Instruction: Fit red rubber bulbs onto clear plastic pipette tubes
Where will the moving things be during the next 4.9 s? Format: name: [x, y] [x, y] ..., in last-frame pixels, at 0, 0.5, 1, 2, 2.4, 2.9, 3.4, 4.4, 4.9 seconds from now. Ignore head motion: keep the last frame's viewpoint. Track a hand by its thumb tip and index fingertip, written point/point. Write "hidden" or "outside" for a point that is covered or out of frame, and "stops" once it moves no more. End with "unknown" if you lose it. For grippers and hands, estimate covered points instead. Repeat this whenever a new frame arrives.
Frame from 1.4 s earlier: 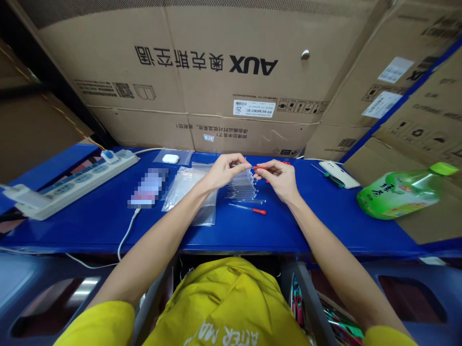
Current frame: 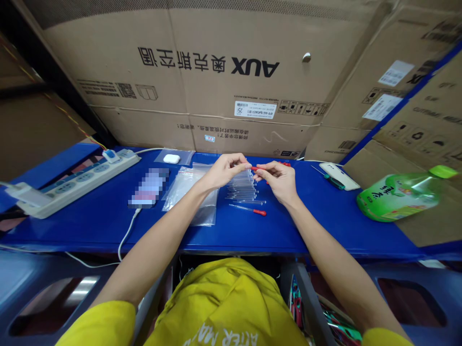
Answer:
red rubber bulb: [256, 169] [261, 162] [258, 170] [260, 206] [260, 208] [258, 208] [258, 202] [261, 207] [261, 207]
clear pipette tube: [242, 167] [247, 164] [246, 171] [246, 205] [247, 207] [244, 205] [241, 201] hidden hidden
left hand: [254, 166]/[247, 172] [256, 161]/[248, 169] [257, 170]/[252, 176] [248, 200]/[250, 202] [248, 205]/[251, 205] [243, 190]/[244, 187] [245, 178]/[248, 178] [257, 208]/[258, 198] [258, 210]/[254, 204]
right hand: [255, 170]/[257, 169] [262, 167]/[261, 167] [265, 172]/[268, 175] [259, 211]/[266, 209] [260, 213]/[266, 210] [258, 213]/[263, 205] [256, 207]/[252, 204] [268, 182]/[266, 181] [267, 175]/[269, 173]

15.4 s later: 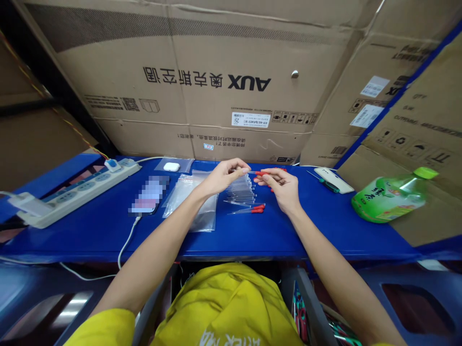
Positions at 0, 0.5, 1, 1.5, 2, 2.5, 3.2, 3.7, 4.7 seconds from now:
red rubber bulb: [259, 173] [258, 176] [258, 176] [260, 176] [259, 178] [262, 174] [259, 185] [256, 205] [258, 202]
clear pipette tube: [245, 172] [244, 173] [244, 175] [245, 175] [245, 176] [246, 171] [244, 189] [242, 206] [241, 204]
left hand: [250, 170]/[248, 173] [252, 172]/[245, 178] [252, 173]/[246, 179] [254, 173]/[248, 179] [254, 175]/[246, 181] [252, 174]/[248, 173] [243, 191]/[243, 191] [241, 205]/[244, 203] [239, 190]/[238, 189]
right hand: [262, 175]/[261, 172] [260, 178]/[262, 175] [260, 178]/[262, 177] [262, 178]/[264, 175] [261, 182]/[262, 179] [261, 180]/[262, 170] [259, 189]/[260, 186] [256, 207]/[257, 206] [255, 203]/[259, 204]

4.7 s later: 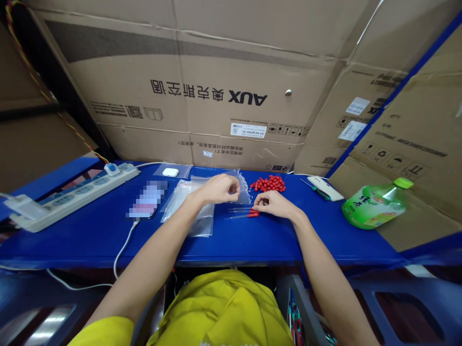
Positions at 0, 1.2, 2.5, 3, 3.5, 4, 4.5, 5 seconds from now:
red rubber bulb: hidden [272, 181] [254, 184] stops
left hand: [236, 196]/[236, 195] [249, 189]/[247, 191] [251, 184]/[252, 190] [252, 186]/[252, 189] stops
right hand: [252, 209]/[256, 210] [270, 179]/[269, 179] [256, 187]/[255, 185] [254, 187]/[253, 186] [254, 188]/[253, 187] [257, 184]/[258, 182] [256, 188]/[258, 187] [256, 188]/[257, 187]

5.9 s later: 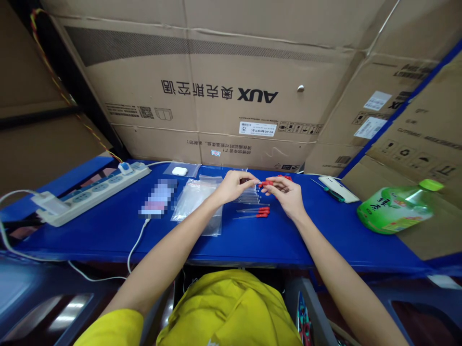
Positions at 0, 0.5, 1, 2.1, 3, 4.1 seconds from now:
red rubber bulb: [264, 184] [265, 185] [264, 184] [266, 186] [258, 196] [258, 205]
clear pipette tube: [249, 182] [250, 182] [250, 182] [251, 183] [244, 197] [243, 207]
left hand: [259, 182]/[259, 186] [259, 184]/[259, 186] [260, 183]/[259, 185] [263, 185]/[260, 188] [251, 200]/[249, 201] [259, 189]/[258, 191]
right hand: [266, 186]/[266, 181] [265, 188]/[265, 183] [268, 185]/[267, 182] [267, 188]/[267, 187] [264, 199]/[262, 199] [268, 187]/[268, 185]

